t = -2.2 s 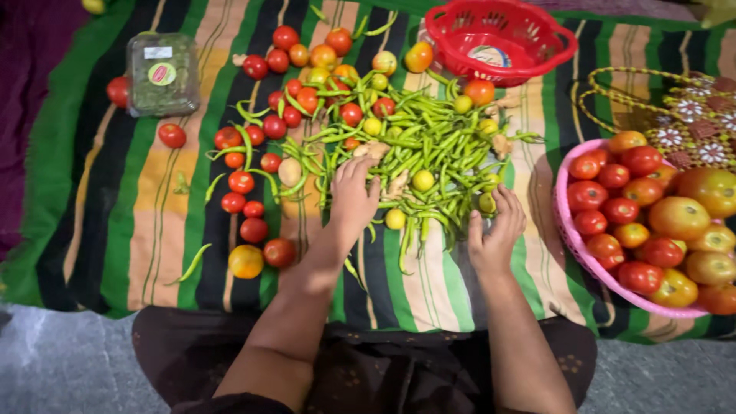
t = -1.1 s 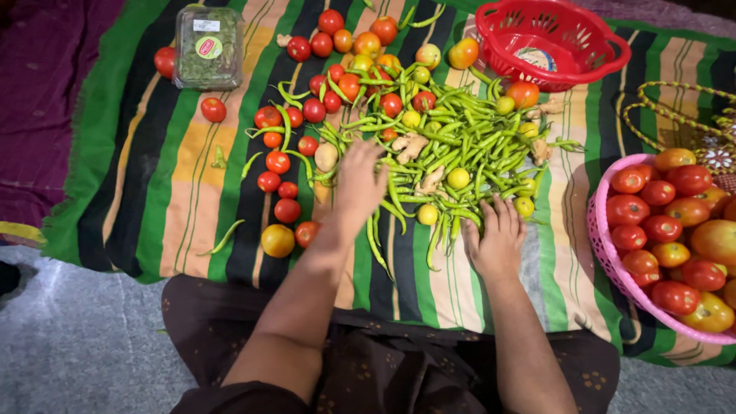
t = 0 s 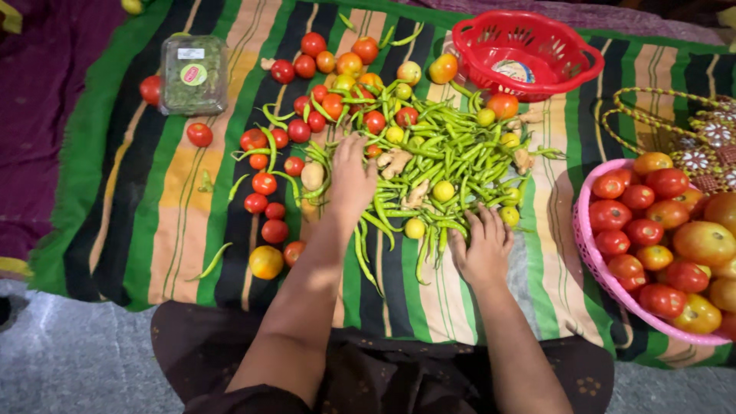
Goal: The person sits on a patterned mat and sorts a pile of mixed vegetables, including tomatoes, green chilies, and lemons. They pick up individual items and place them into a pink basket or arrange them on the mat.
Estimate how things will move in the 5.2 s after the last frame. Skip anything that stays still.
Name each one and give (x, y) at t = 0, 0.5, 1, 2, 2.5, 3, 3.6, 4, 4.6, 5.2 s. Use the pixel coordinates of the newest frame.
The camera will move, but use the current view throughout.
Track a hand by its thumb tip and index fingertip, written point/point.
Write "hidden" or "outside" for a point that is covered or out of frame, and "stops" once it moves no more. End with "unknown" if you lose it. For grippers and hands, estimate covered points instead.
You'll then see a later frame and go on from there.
red tomato: (374, 121) (374, 121) (374, 121) (382, 118) (386, 117) (473, 219) (479, 222) (514, 223) (579, 231) outside
left hand: (372, 162)/(363, 139) (486, 184)/(477, 140) (481, 177)/(477, 140) (374, 124)/(375, 119) (387, 126)/(381, 108) (468, 230)/(474, 200) (464, 230)/(476, 203) (462, 234)/(467, 215) (455, 249)/(471, 236) (456, 250)/(471, 237)
right hand: (453, 234)/(468, 212) (455, 235)/(466, 215) (458, 238)/(466, 220) (461, 238)/(466, 221) (461, 238)/(467, 221) (472, 240)/(500, 221) (466, 235)/(502, 219) (505, 235)/(537, 221) (573, 244)/(586, 225) (733, 281)/outside

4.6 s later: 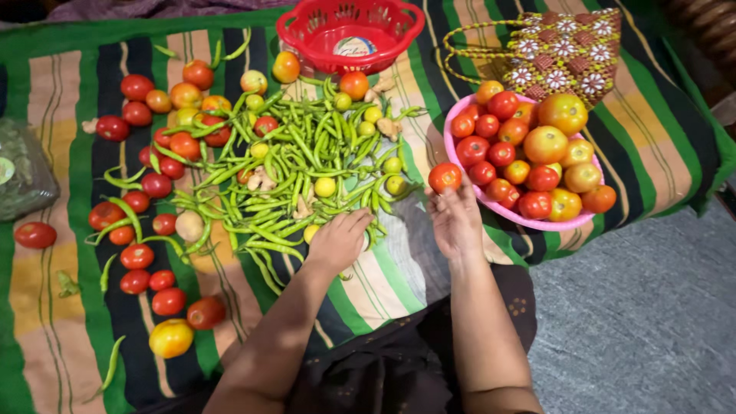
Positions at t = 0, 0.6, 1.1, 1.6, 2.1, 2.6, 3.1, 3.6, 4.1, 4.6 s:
red tomato: (445, 177) (587, 161) (584, 148) (575, 147) stops
left hand: (360, 235)/(369, 216) (361, 235)/(369, 218) (362, 235)/(371, 217) (363, 236)/(370, 218) (363, 236)/(368, 216) (364, 234)/(370, 216) (365, 237)/(369, 216) (363, 235)/(368, 213) (313, 202)/(300, 178) (308, 209)/(295, 181)
right hand: (448, 189)/(454, 167) (567, 168)/(613, 154) (578, 162)/(602, 140) (595, 164)/(625, 150) (391, 207)/(399, 190) (376, 222)/(376, 211) stops

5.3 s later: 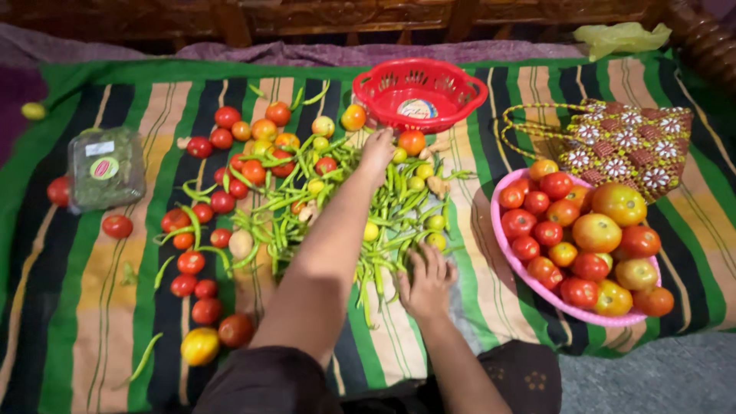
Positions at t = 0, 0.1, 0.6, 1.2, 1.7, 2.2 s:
red plastic basket: (419, 95) (419, 95) (418, 95) (387, 96) (370, 233) (393, 237)
left hand: (392, 123)/(396, 127) (389, 118)/(392, 123) (390, 100)/(391, 101) (346, 126)/(333, 129) (324, 253)/(306, 257) (264, 275)/(259, 263)
right hand: (399, 272)/(412, 251) (400, 272)/(410, 252) (399, 276)/(407, 256) (400, 278)/(411, 254) (485, 261)/(489, 236) (472, 258)/(480, 240)

